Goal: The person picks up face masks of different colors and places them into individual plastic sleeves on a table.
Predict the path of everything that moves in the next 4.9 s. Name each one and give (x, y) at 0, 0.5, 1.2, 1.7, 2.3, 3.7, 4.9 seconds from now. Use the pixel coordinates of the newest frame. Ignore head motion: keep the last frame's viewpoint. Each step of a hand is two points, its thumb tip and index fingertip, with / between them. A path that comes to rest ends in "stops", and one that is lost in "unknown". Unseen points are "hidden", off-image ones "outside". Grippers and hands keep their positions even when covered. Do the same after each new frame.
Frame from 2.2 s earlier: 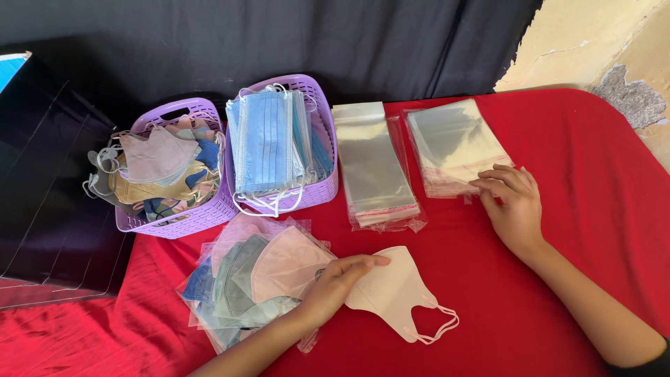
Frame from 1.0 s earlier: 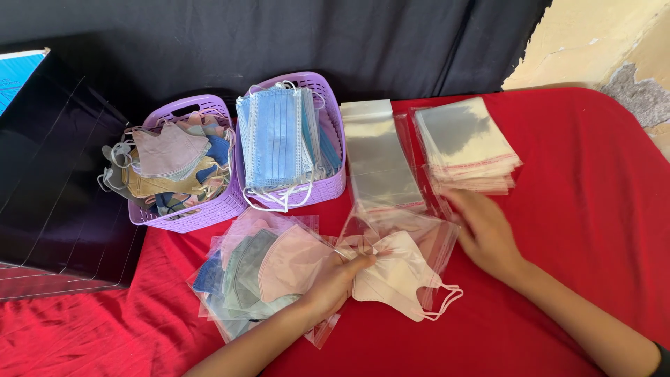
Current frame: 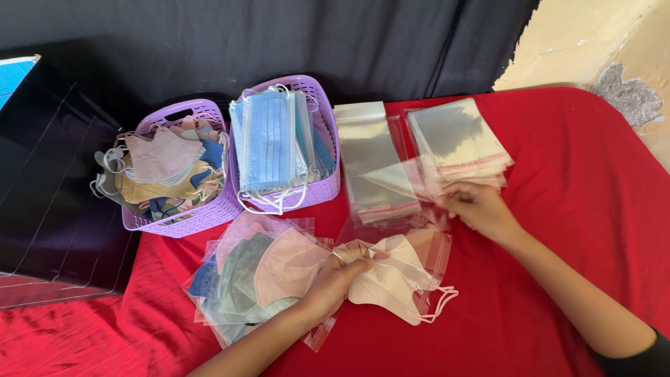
pale pink face mask: (389, 279) (391, 277) (391, 266) (399, 249) (407, 242) (438, 208) (400, 275)
clear plastic sleeve: (396, 257) (393, 257) (386, 241) (376, 239) (371, 237) (372, 246) (389, 270)
clear plastic sleeve: (403, 191) (455, 154) (455, 140) stops
left hand: (374, 260)/(386, 254) (375, 258)/(384, 254) (370, 257)/(380, 239) (368, 251)/(373, 246) (357, 246)/(371, 236) (355, 241)/(353, 216) (383, 292)/(385, 242)
right hand: (437, 201)/(437, 203) (494, 165)/(491, 167) (470, 184)/(470, 177) (415, 251)/(415, 253) (435, 226)/(412, 232) (457, 214)/(459, 177) (418, 260)/(404, 255)

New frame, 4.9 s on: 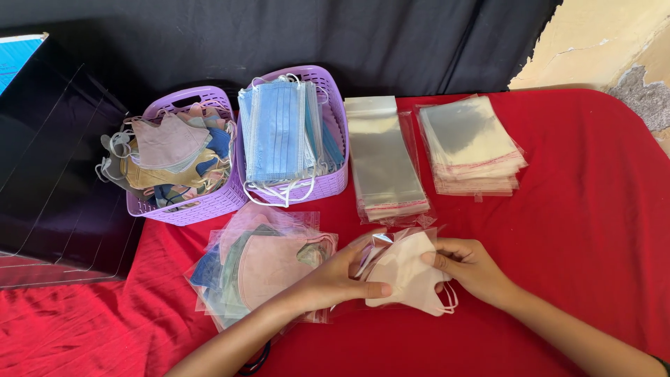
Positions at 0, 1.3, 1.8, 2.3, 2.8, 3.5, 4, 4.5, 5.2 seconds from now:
pale pink face mask: (407, 273) (399, 270) (394, 272) (393, 277) (395, 275) (274, 259) (256, 259) stops
clear plastic sleeve: (396, 267) (399, 268) (398, 270) (399, 275) (404, 272) (282, 262) (266, 261) stops
left hand: (391, 290)/(393, 239) (381, 265)/(382, 233) (379, 260)/(383, 245) (386, 265)/(391, 251) (381, 261)/(382, 242) (266, 238)/(255, 215) (248, 218)/(246, 220) (216, 185)/(231, 182) (175, 169)/(174, 154)
right hand: (426, 258)/(411, 253) (422, 265)/(413, 254) (419, 270)/(411, 262) (415, 272)/(404, 268) (416, 268)/(403, 263) (429, 252)/(416, 240) (423, 256)/(413, 229) stops

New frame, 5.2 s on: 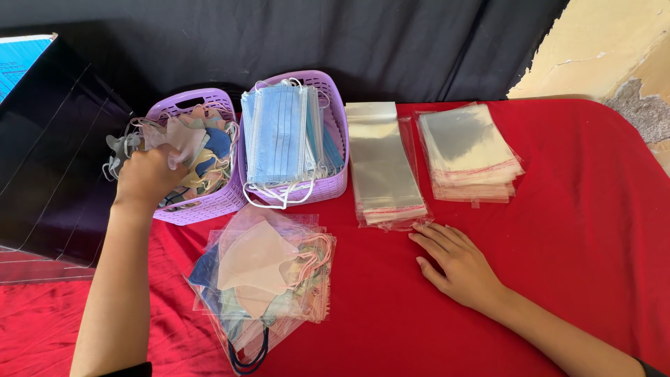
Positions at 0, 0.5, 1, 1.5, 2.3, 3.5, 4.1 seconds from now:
clear plastic sleeve: (469, 146) (469, 146) (469, 146) (471, 148) (395, 269) (375, 261) (373, 267)
mauve face mask: (176, 139) (258, 157) (391, 280) (396, 283) (387, 268) (429, 218) (424, 214)
left hand: (177, 170)/(176, 155) (240, 177)/(254, 173) (370, 267)/(387, 250) (374, 273)/(391, 260) (373, 269)/(380, 255) (357, 252)/(343, 232) (361, 261)/(359, 233)
right hand: (420, 262)/(410, 235) (419, 265)/(411, 238) (483, 202)/(467, 190) (490, 192)/(482, 195) (431, 254)/(442, 206) (461, 222)/(457, 211) (453, 225)/(451, 227)

